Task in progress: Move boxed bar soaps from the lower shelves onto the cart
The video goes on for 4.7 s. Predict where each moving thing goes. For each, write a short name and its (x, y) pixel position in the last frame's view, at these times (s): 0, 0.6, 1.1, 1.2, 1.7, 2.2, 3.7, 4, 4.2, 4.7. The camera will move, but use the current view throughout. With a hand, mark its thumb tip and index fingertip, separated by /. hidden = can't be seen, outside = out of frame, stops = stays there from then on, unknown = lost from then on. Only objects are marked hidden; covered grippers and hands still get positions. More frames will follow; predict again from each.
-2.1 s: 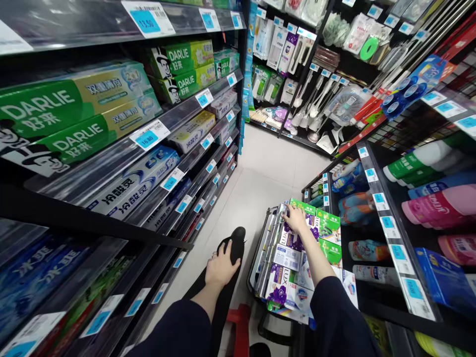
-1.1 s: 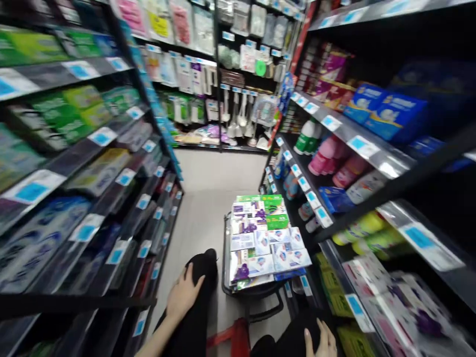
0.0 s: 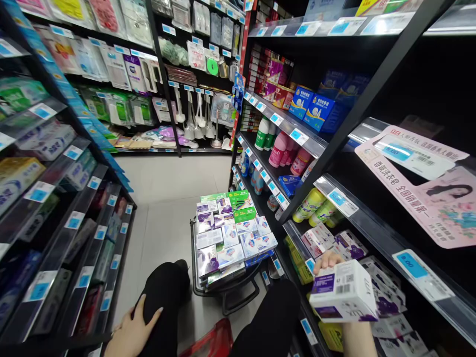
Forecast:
purple and white Lux soap box: (343, 292) (250, 210) (242, 214) stops
purple and white Lux soap box: hidden hidden hidden hidden hidden hidden (337, 254) (325, 251) (319, 251) (292, 227)
left hand: (156, 308)/(142, 296) (152, 317)/(138, 306) stops
right hand: (352, 275)/(330, 268) (255, 209)/(259, 203) (245, 215)/(247, 213) (246, 216)/(248, 214) (246, 217)/(245, 210) (246, 219)/(244, 211) (337, 262)/(334, 246) (329, 250)/(317, 234) (336, 263)/(312, 238) (303, 221)/(291, 220)

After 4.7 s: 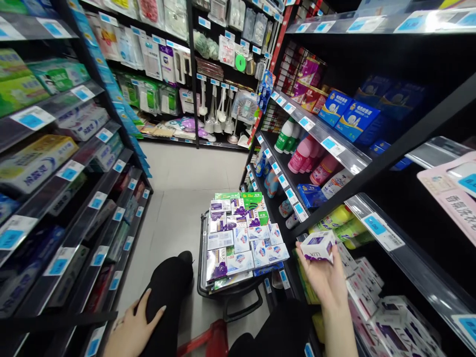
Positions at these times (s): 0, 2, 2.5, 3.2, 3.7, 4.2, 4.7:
purple and white Lux soap box: (318, 247) (268, 220) stops
purple and white Lux soap box: hidden (410, 327) (379, 341) outside (270, 307) (245, 198) (241, 199)
right hand: (333, 243)/(316, 238) (408, 329)/(422, 330) unknown

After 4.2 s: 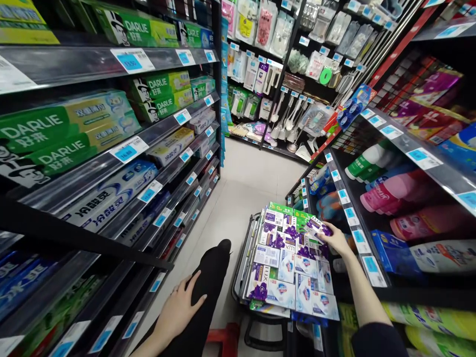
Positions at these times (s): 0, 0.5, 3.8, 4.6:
purple and white Lux soap box: (319, 229) (306, 226) stops
right hand: (319, 235)/(321, 224) (311, 232)/(307, 219) outside (322, 228)/(323, 234)

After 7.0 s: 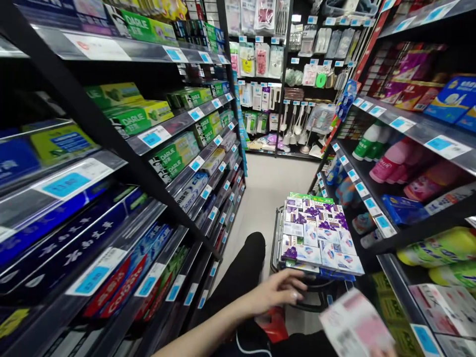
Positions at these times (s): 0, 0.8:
pink and white Lux soap box: (356, 325) (296, 327)
left hand: (296, 298)/(303, 276) (291, 327)/(291, 335)
right hand: (327, 311)/(320, 307) outside/(309, 293)

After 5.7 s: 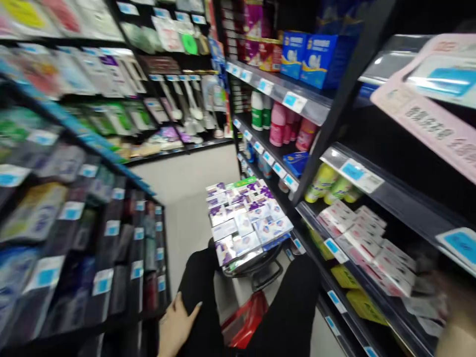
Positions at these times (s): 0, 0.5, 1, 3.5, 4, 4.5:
left hand: (194, 303)/(178, 293) (221, 301)/(230, 289) (217, 255)/(225, 236) unknown

